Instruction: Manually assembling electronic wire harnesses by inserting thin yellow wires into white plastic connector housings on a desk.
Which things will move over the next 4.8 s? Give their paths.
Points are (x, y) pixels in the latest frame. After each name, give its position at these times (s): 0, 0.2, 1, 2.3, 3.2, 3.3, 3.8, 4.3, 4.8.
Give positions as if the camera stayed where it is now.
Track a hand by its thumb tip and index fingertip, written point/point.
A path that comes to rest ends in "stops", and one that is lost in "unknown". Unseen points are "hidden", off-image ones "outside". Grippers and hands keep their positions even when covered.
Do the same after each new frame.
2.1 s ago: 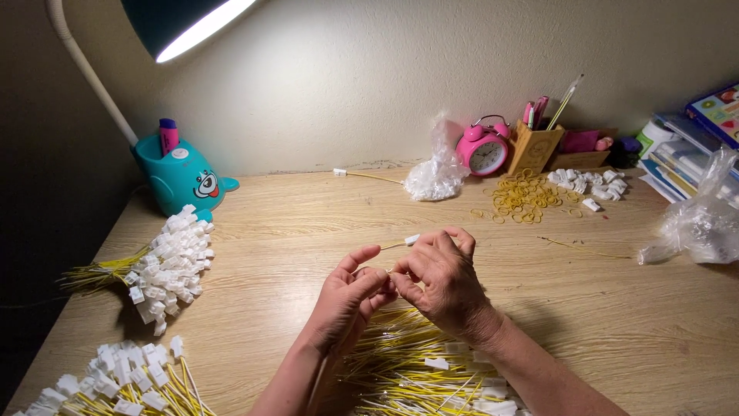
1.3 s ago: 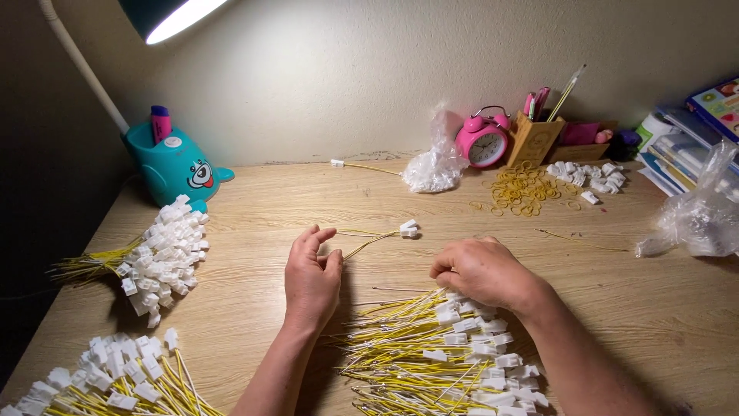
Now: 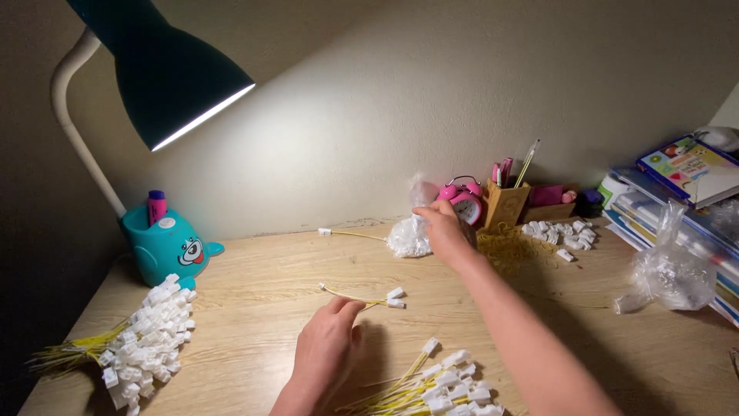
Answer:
clear plastic bag for small connectors: (411, 231) (409, 234) (394, 295) (381, 303) (381, 318) (392, 312) (392, 318) (356, 280) (309, 288)
batch of small white connector housings: (408, 240) (407, 240) (397, 318) (388, 327) (384, 333) (395, 327) (397, 336) (362, 297) (321, 305)
left hand: (357, 330)/(362, 307) (362, 307)/(359, 302) (390, 294)/(375, 259) (374, 303)/(359, 306) (364, 299)/(361, 300) (345, 293)/(343, 293) (367, 290)/(372, 290) (303, 272)/(306, 263) (248, 276)/(248, 271)
right hand: (432, 228)/(414, 212) (423, 217)/(428, 224) (385, 278)/(391, 279) (382, 300)/(386, 294) (390, 298)/(391, 298) (411, 274)/(414, 280) (407, 274)/(399, 259) (411, 225)/(400, 231) (334, 236)/(344, 238)

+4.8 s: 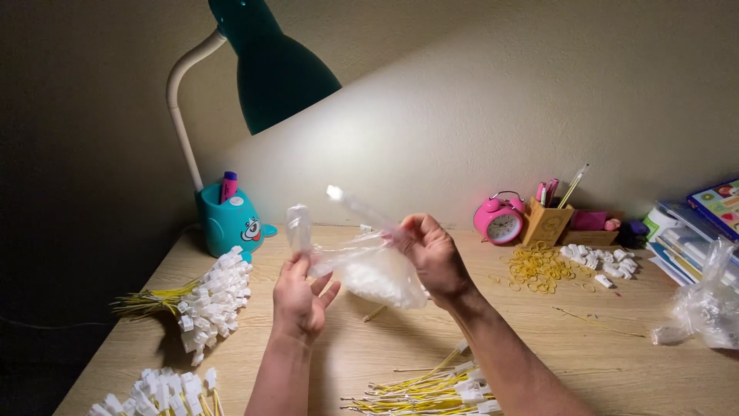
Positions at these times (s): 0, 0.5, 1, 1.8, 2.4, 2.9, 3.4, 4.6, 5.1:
clear plastic bag for small connectors: (369, 268) (364, 293) (375, 297) (386, 294) (393, 299) (371, 295) (352, 283) (349, 294) (354, 293)
batch of small white connector housings: (379, 284) (368, 311) (373, 316) (396, 314) (401, 334) (375, 321) (349, 300) (351, 303) (355, 305)
left hand: (308, 254)/(307, 251) (351, 249)/(327, 252) (319, 268)/(312, 258) (308, 270)/(305, 276) (332, 261)/(338, 280) (317, 265)/(322, 265) (317, 270)/(312, 279) (325, 281)/(326, 284) (320, 268)/(328, 276)
right hand: (391, 228)/(399, 231) (372, 303)/(387, 269) (410, 253)/(410, 259) (449, 258)/(450, 251) (443, 241)/(438, 232) (426, 261)/(423, 275) (403, 234)/(400, 233) (381, 285)/(385, 283) (374, 283)/(376, 283)

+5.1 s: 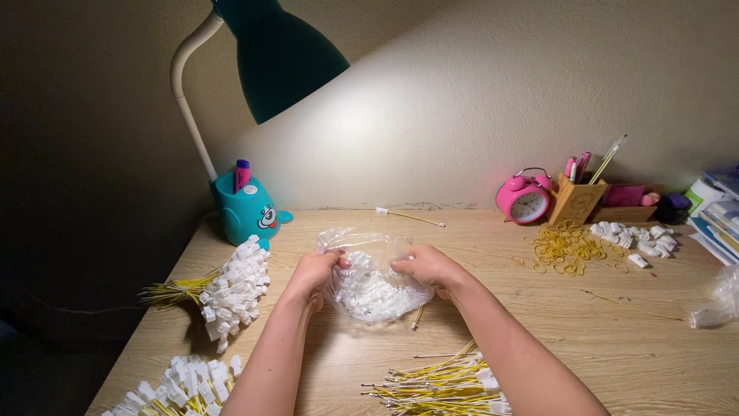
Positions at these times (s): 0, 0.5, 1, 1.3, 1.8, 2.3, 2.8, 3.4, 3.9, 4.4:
clear plastic bag for small connectors: (372, 277) (377, 267) (370, 279) (374, 265) (361, 265) (373, 294) (378, 307) (370, 292) (374, 289) (381, 287)
batch of small white connector housings: (373, 294) (381, 290) (382, 300) (381, 293) (381, 326) stops
left hand: (337, 253)/(346, 261) (351, 254)/(357, 244) (339, 245)/(336, 234) (342, 263)/(341, 269) (347, 273)/(341, 245) (308, 311)/(330, 258) (374, 274)/(353, 257) (336, 263)/(335, 259) (333, 261)/(329, 263) (336, 250)/(344, 257)
right hand: (392, 268)/(394, 267) (391, 246)/(390, 239) (384, 281)/(387, 276) (385, 256)/(390, 250) (391, 280)/(389, 265) (412, 273)/(397, 284) (398, 295)/(403, 277) (407, 259)/(408, 256) (413, 251)/(419, 252) (417, 240)/(413, 246)

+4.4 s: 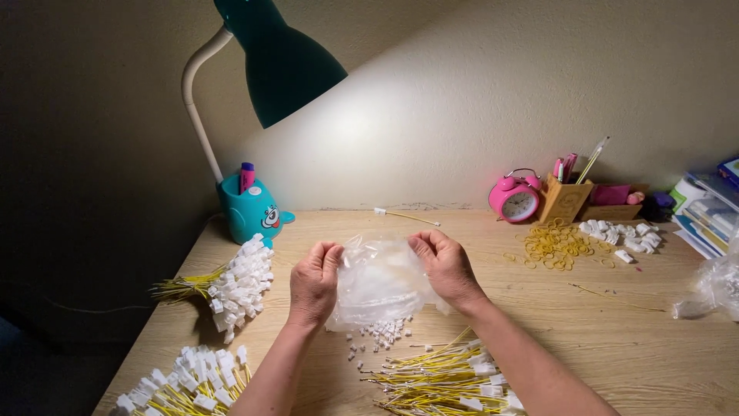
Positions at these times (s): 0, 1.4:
clear plastic bag for small connectors: (379, 281) (430, 235)
left hand: (337, 246)/(343, 253) (432, 264)/(431, 238)
right hand: (412, 237)/(409, 242) (439, 190)/(436, 185)

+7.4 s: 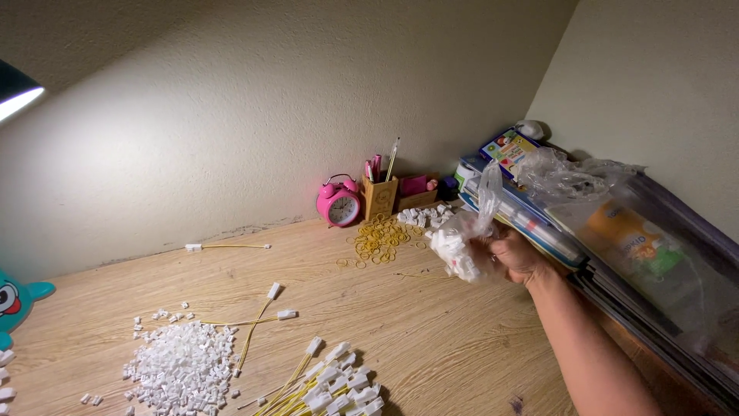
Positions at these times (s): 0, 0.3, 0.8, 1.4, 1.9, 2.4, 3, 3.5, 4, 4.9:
knotted plastic bag of large white connectors: (465, 239) (473, 246) (496, 260) (487, 257) stops
yellow wire with white connectors at both ends: (245, 322) (245, 322) (245, 322) (245, 322) (250, 320) (262, 315) (268, 286) (259, 296) stops
yellow wire with white connectors at both ends: (253, 328) (253, 328) (253, 328) (253, 328) (257, 337) (266, 326) (260, 315) (255, 305) stops
yellow wire with one white connector: hidden hidden hidden hidden hidden hidden hidden (282, 387) (290, 373) (235, 321)
right hand: (469, 237)/(464, 223) (475, 243)/(470, 230) (488, 263)/(493, 234) (275, 358)/(270, 350) (275, 315)/(282, 312) (290, 310)/(300, 306) (293, 288)/(299, 286) (287, 374)/(289, 369) (306, 356)/(309, 353) (263, 322)/(269, 328)

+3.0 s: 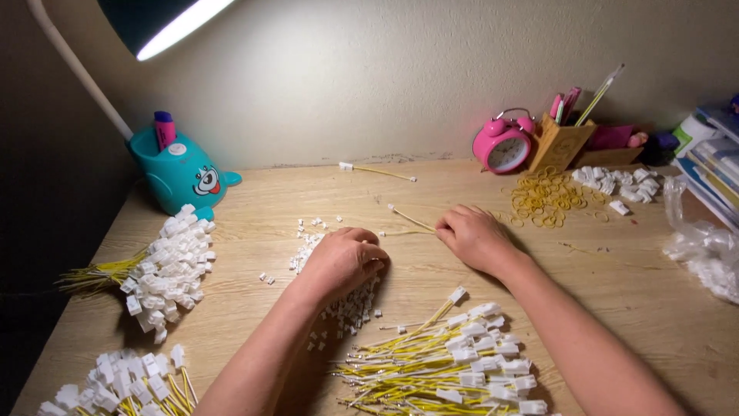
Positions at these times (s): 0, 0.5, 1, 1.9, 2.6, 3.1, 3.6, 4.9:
yellow wire with one white connector: hidden (422, 327) (430, 315) (392, 251) (359, 271) (371, 272) (396, 269) (403, 258)
left hand: (383, 264)/(386, 261) (367, 289)/(372, 278) (395, 322)/(398, 322) (375, 296)/(372, 279) (373, 276)/(374, 264) (368, 272)/(371, 281) (357, 266)/(364, 274) (399, 294)/(397, 284)
right hand: (438, 230)/(445, 229) (429, 316)/(432, 312) (450, 305)/(453, 302) (420, 260)/(424, 268) (412, 274)/(405, 266) (423, 267)/(413, 265) (433, 258)/(426, 252) (413, 257)/(411, 266)

